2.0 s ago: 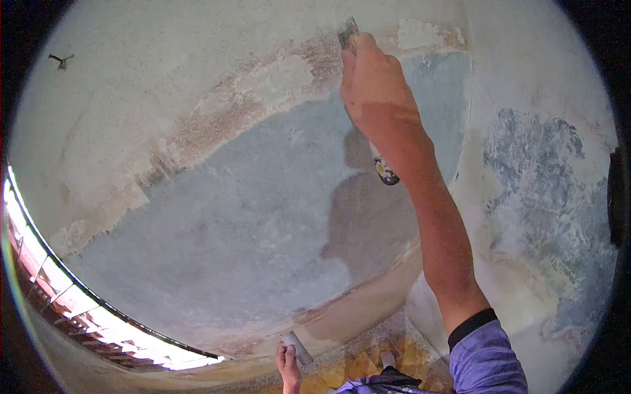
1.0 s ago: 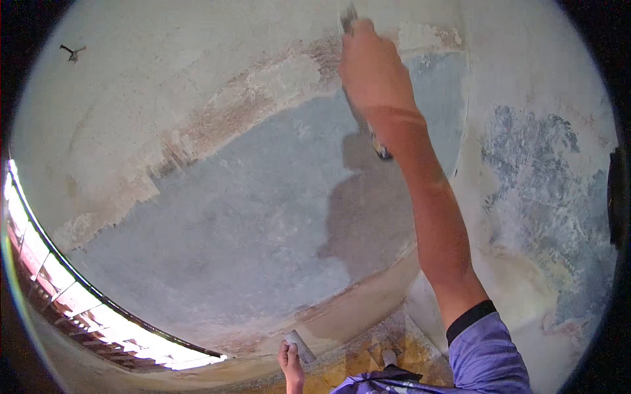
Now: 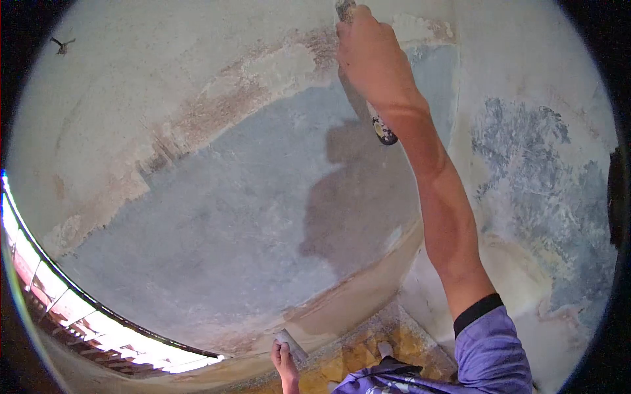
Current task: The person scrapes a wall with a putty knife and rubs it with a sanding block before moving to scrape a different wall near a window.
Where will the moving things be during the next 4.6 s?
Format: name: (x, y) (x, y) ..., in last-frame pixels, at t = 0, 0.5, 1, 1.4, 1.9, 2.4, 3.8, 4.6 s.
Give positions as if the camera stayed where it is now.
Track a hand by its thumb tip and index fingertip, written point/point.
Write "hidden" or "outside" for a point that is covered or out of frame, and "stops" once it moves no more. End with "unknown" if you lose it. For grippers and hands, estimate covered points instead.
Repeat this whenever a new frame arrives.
paint-stained putty knife: (364, 69) (366, 77) (363, 58) (362, 59) (356, 70) (354, 41) (389, 243) (407, 324)
gray sanding block: (292, 346) (288, 350) (283, 352) (289, 344) (284, 347) (285, 344) (294, 351) (348, 345)
left hand: (284, 344)/(286, 347) (280, 347)/(283, 348) (275, 349)/(277, 351) (282, 342)/(284, 345) (277, 345)/(280, 347) (278, 344)/(281, 342) (286, 350)/(281, 345) (342, 347)/(342, 344)
right hand: (346, 38)/(359, 31) (341, 31)/(358, 33) (338, 17)/(352, 17) (342, 9)/(352, 16) (342, 10)/(350, 16) outside/(354, 1) (368, 228)/(366, 217) (406, 325)/(397, 326)

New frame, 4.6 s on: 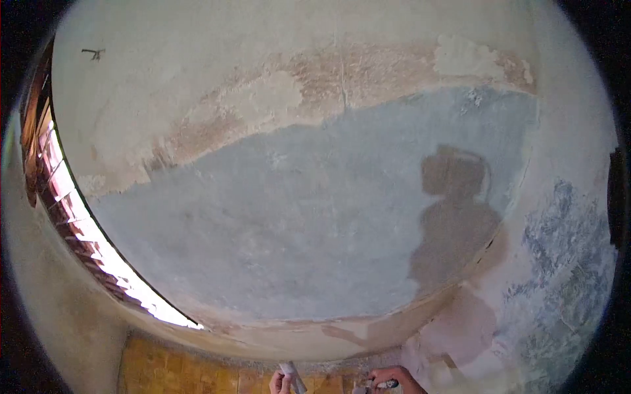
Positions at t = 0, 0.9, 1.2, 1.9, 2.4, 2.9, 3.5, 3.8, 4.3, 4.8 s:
paint-stained putty knife: (375, 385) outside outside (432, 217) (423, 154) (449, 163) (378, 301) (390, 328) (367, 378) (381, 389)
gray sanding block: (293, 377) outside outside (269, 393) outside outside outside outside outside outside
left hand: (286, 376)/(289, 373) outside outside (262, 392)/(266, 390) outside (267, 392)/(270, 393) outside outside outside/(255, 391) (251, 393)/(254, 390)
right hand: (372, 386)/(365, 382) outside outside (424, 218)/(432, 213) (385, 122)/(398, 111) (417, 134)/(419, 119) (371, 282)/(372, 290) (397, 310)/(384, 319) (362, 371)/(362, 375) (379, 381)/(377, 379)

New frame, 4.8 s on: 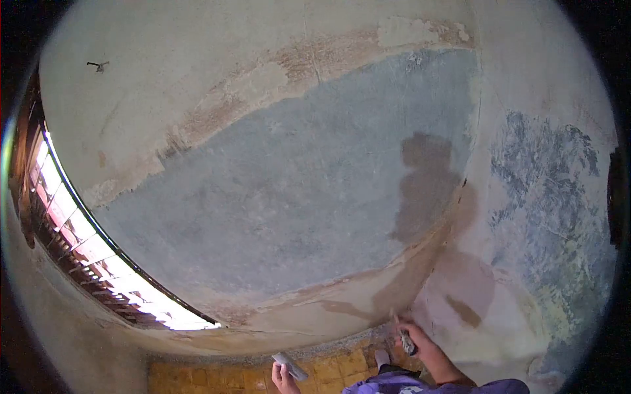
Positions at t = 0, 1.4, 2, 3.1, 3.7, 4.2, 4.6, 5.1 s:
paint-stained putty knife: (402, 334) (379, 105) (381, 101) (413, 363) (396, 210) (375, 124) (378, 119) (376, 119)
gray sanding block: (290, 366) (279, 331) (260, 199) (294, 334) (293, 376) (290, 373) (297, 366) (308, 365)
left hand: (284, 365)/(286, 361) (271, 327)/(274, 329) (264, 204)/(257, 197) (293, 335)/(294, 335) (295, 375)/(288, 367) (291, 371)/(286, 365) (297, 364)/(295, 364) (308, 363)/(305, 363)
right hand: (398, 327)/(396, 326) (373, 115)/(358, 82) (370, 107)/(356, 77) (412, 353)/(407, 356) (402, 245)/(406, 212) (389, 143)/(388, 128) (392, 140)/(394, 125) (390, 143)/(389, 131)

